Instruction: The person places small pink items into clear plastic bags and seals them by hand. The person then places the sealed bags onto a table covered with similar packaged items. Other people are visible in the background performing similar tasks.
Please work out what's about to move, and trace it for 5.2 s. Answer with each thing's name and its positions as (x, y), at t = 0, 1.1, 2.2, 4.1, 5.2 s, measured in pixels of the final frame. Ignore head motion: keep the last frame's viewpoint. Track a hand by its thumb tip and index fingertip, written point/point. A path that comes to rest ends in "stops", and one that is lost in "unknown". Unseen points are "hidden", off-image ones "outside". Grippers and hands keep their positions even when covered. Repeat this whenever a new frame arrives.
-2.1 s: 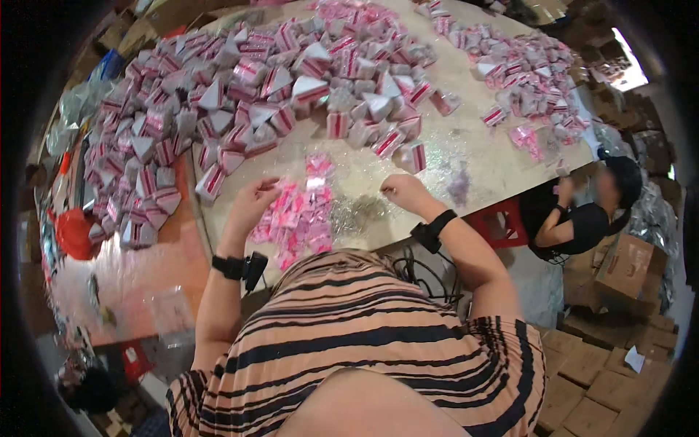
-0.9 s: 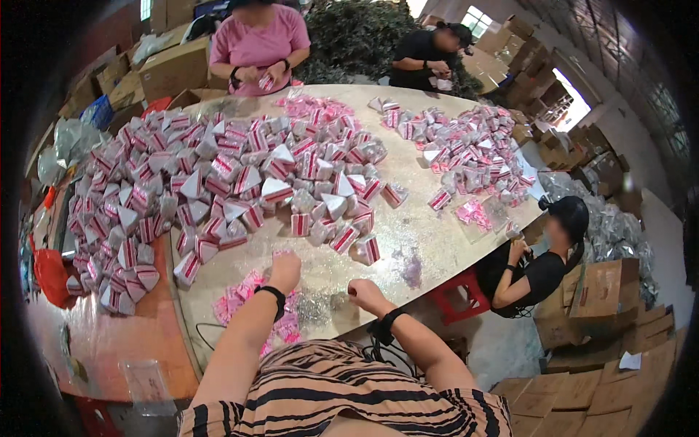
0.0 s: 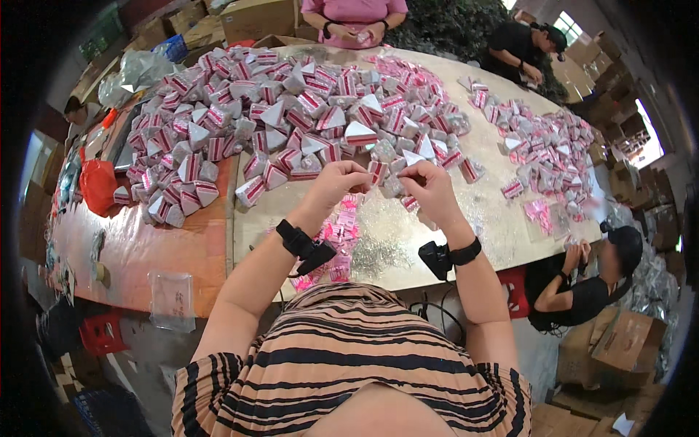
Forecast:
wrapped cake-slice toy: (378, 172) (378, 172) (378, 172) (352, 156) (369, 162)
small pink tag: (368, 181) (373, 190) (369, 222) (384, 194) (384, 201)
left hand: (369, 175)/(369, 177) (369, 180)/(367, 181) (364, 222)/(362, 224) (354, 169)/(338, 151) (367, 184)/(361, 159)
right hand: (404, 180)/(403, 177) (386, 180)/(384, 181) (379, 230)/(378, 226) (388, 182)/(392, 182) (386, 193)/(391, 190)

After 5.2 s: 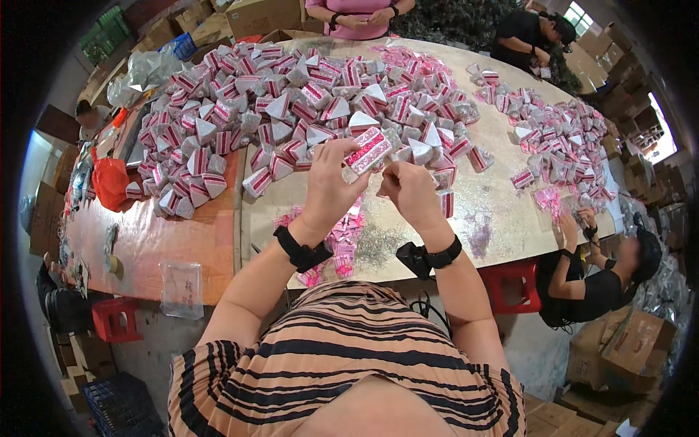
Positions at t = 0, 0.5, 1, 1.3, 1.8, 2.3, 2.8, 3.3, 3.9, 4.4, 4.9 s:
wrapped cake-slice toy: (368, 151) (357, 162) (350, 200) (508, 145) hidden hidden hidden hidden hidden hidden hidden
small pink tag: (383, 189) (385, 207) hidden hidden hidden hidden hidden hidden hidden hidden hidden
left hand: (365, 172)/(357, 147) (359, 173)/(344, 152) (350, 205)/(338, 185) (346, 211)/(339, 192) (340, 229)/(334, 216) (352, 230)/(350, 220) (384, 229)/(388, 222) (392, 230)/(391, 227) (326, 223)/(326, 218) (324, 224)/(323, 219) (330, 201)/(329, 198)
right hand: (385, 181)/(390, 179) (380, 185)/(383, 189) (363, 208)/(366, 214) (519, 148)/(517, 142) (392, 238)/(397, 233) (404, 229)/(405, 228) (405, 227)/(406, 225) (400, 227)/(401, 224) (359, 212)/(361, 215) (350, 216)/(356, 217) (345, 202)/(347, 206)

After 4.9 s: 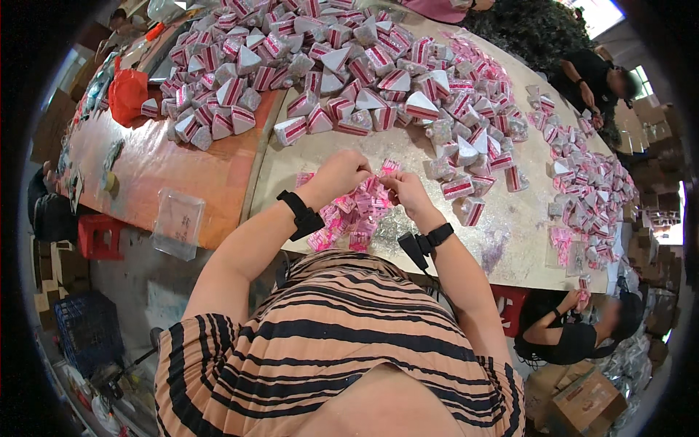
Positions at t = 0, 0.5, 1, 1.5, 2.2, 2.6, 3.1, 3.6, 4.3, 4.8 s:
wrapped cake-slice toy: (422, 106) (422, 106) (422, 106) (422, 106) (424, 114) (406, 114) (395, 120) (398, 128) stops
small pink tag: (372, 182) (383, 172) (387, 166) (393, 166) (429, 180) hidden hidden hidden hidden hidden
left hand: (367, 174)/(366, 170) (380, 158)/(381, 162) (384, 170)/(388, 160) (385, 175)/(382, 176) (415, 120)/(424, 104) (407, 123)/(403, 115) (389, 129)/(396, 117) (393, 140)/(401, 122) (392, 145)/(396, 128) (396, 149)/(392, 144)
right hand: (381, 179)/(382, 183) (391, 163)/(388, 163) (392, 170)/(391, 174) (392, 177)/(392, 177) (429, 178)/(431, 177) (439, 138)/(442, 136) (418, 141)/(421, 138) (421, 150)/(422, 148) (417, 157)/(421, 157) (414, 162)/(419, 159)

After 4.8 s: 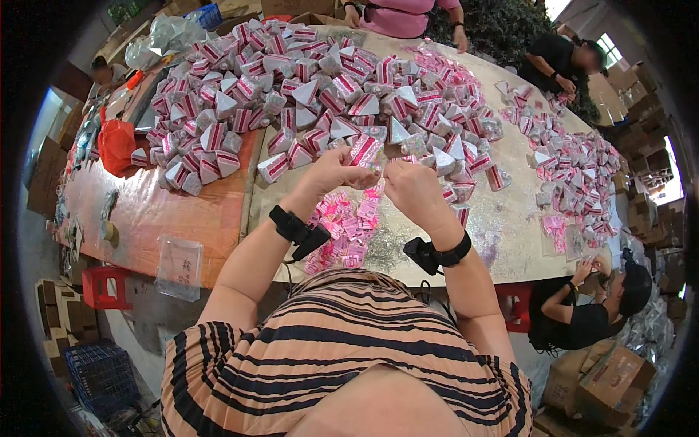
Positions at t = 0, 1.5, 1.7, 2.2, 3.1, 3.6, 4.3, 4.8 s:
wrapped cake-slice toy: (366, 154) (373, 184) (370, 194) (380, 199) hidden hidden hidden hidden
left hand: (370, 172)/(366, 167) (359, 195)/(362, 196) (351, 198)/(355, 202) (355, 200)/(358, 205) (335, 207)/(339, 204) (335, 215)/(336, 213) (346, 216)/(343, 208) (374, 227)/(374, 219)
right hand: (388, 181)/(393, 177) (369, 204)/(373, 200) (367, 212)/(370, 207) (371, 212)/(371, 205) (398, 234)/(399, 221) (376, 241)/(378, 240) (399, 225)/(401, 223) (393, 214)/(392, 218)

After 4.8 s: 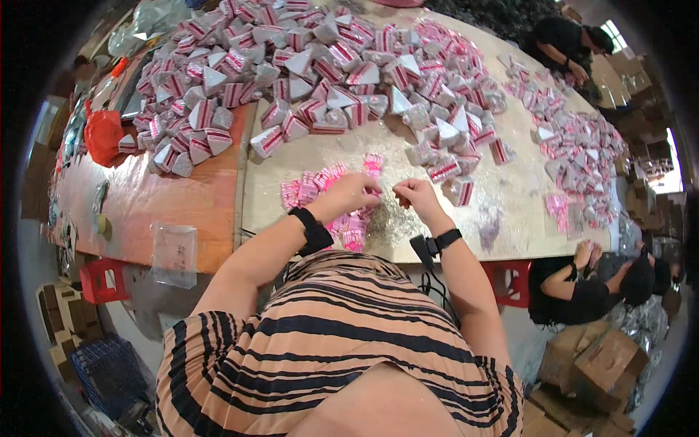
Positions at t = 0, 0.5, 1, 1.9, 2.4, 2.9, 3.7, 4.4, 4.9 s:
wrapped cake-slice toy: (330, 122) (330, 122) (330, 122) (330, 122) (330, 122) (330, 122) (350, 116) (360, 116) (362, 122)
small pink tag: hidden hidden (343, 173) (369, 172) (370, 167) (367, 184) (369, 179) (380, 143) hidden
left hand: (376, 201)/(377, 192) (373, 190)/(367, 193) (341, 183)/(336, 180) (367, 165)/(364, 159) (365, 161)/(365, 162) (362, 176)/(360, 170) (344, 124)/(348, 115) (352, 114)/(354, 123) (353, 115)/(362, 133)
right hand: (396, 187)/(395, 191) (381, 181)/(379, 180) (385, 177)/(387, 176) (380, 167)/(379, 170) (381, 158)/(375, 161) (372, 174)/(371, 179) (380, 173)/(382, 172) (385, 131)/(387, 130) (378, 140)/(381, 139)

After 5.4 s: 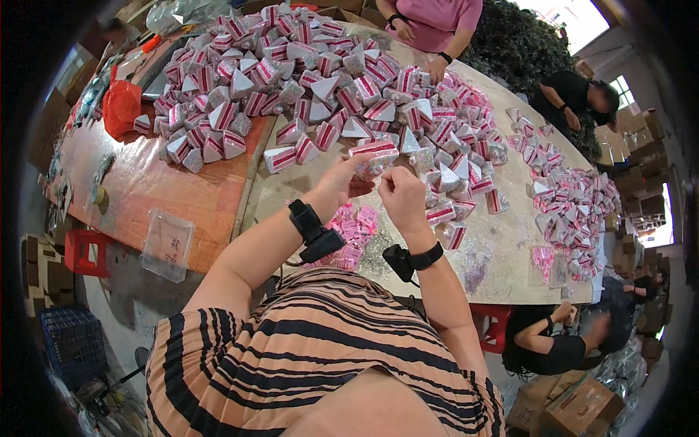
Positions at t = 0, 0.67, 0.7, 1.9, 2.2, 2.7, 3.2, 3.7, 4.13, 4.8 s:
wrapped cake-slice toy: (374, 156) (373, 162) (373, 161) (542, 190) hidden hidden hidden hidden hidden hidden
left hand: (369, 154)/(362, 159) (370, 159)/(355, 161) (369, 159)/(355, 162) (346, 198)/(344, 196) (352, 211)/(348, 207) (357, 216)/(354, 213) (384, 208)/(380, 210) (342, 201)/(340, 198) (329, 212)/(329, 207) (348, 190)/(346, 190)
right hand: (386, 180)/(389, 178) (382, 183)/(385, 180) (381, 183)/(384, 180) (534, 194)/(540, 190) (413, 236)/(411, 233) (406, 233)/(408, 231) (390, 208)/(395, 204) (371, 205)/(373, 204) (349, 213)/(350, 216) (359, 195)/(357, 196)

